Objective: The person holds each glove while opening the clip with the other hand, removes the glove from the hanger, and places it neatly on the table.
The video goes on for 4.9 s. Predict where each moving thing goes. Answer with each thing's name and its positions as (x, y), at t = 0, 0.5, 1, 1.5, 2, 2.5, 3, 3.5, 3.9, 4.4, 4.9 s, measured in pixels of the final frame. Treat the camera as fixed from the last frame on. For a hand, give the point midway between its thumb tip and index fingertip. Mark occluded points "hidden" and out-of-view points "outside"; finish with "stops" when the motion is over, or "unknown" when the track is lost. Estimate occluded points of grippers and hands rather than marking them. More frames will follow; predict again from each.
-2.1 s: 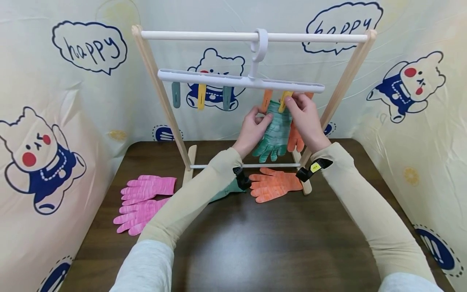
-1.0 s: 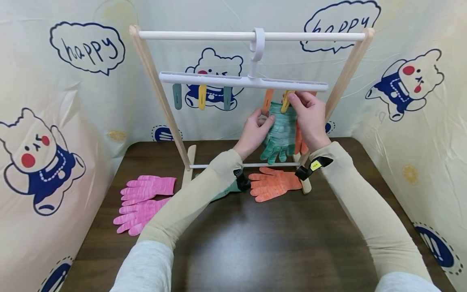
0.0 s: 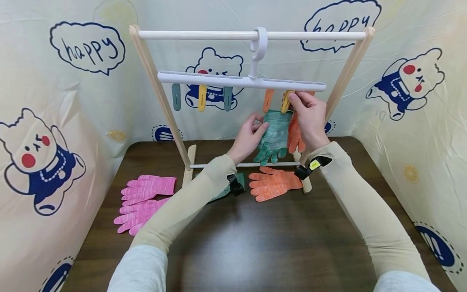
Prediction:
green knit glove: (274, 136) (268, 141) (262, 145) (255, 149) (251, 152) (244, 159) (235, 175) (232, 185) (229, 198) (223, 211) (222, 216)
left hand: (261, 123) (256, 128) (251, 133) (245, 136) (241, 140) (236, 147) (232, 165) (231, 176) (230, 186) (226, 198) (226, 202)
right hand: (283, 90) (285, 89) (285, 90) (289, 91) (288, 99) (289, 113) (290, 123) (291, 128) (292, 130) (290, 133) (289, 137)

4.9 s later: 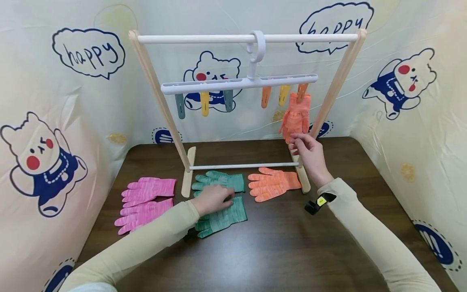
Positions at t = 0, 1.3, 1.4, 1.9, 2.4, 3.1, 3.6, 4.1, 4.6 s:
left hand: (226, 203) (226, 203) (226, 204) (227, 204) (228, 201) (239, 181) (252, 153) (260, 140) (268, 128)
right hand: (287, 137) (278, 168) (278, 169) (278, 172) (279, 172) (279, 171) (277, 170) (282, 162) (285, 156)

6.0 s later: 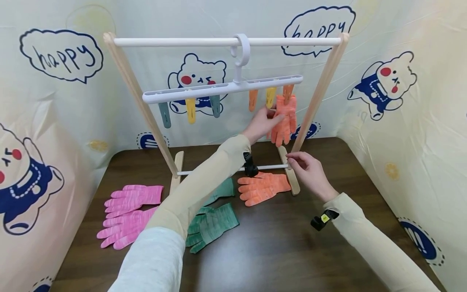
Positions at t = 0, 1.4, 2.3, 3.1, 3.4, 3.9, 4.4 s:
orange knit glove: (284, 121) (287, 145) (283, 155) (281, 158) (280, 159) (276, 166) (269, 181)
left hand: (276, 110) (279, 131) (276, 142) (274, 145) (272, 147) (269, 153) (265, 170)
right hand: (281, 158) (301, 124) (286, 118) stops

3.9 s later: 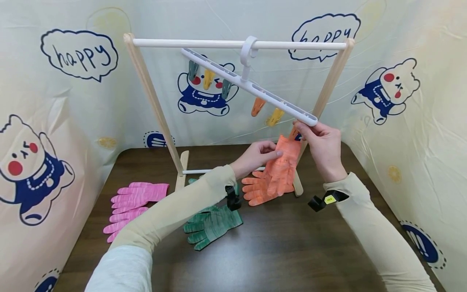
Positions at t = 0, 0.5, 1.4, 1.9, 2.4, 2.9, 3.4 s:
orange knit glove: (282, 165) (275, 180) (275, 203) (270, 220) (274, 223) stops
left hand: (275, 153) (270, 170) (273, 195) (270, 204) (272, 209) (272, 205) (251, 191)
right hand: (290, 121) (292, 119) (295, 131) (291, 150) (286, 156) (285, 162) (278, 171)

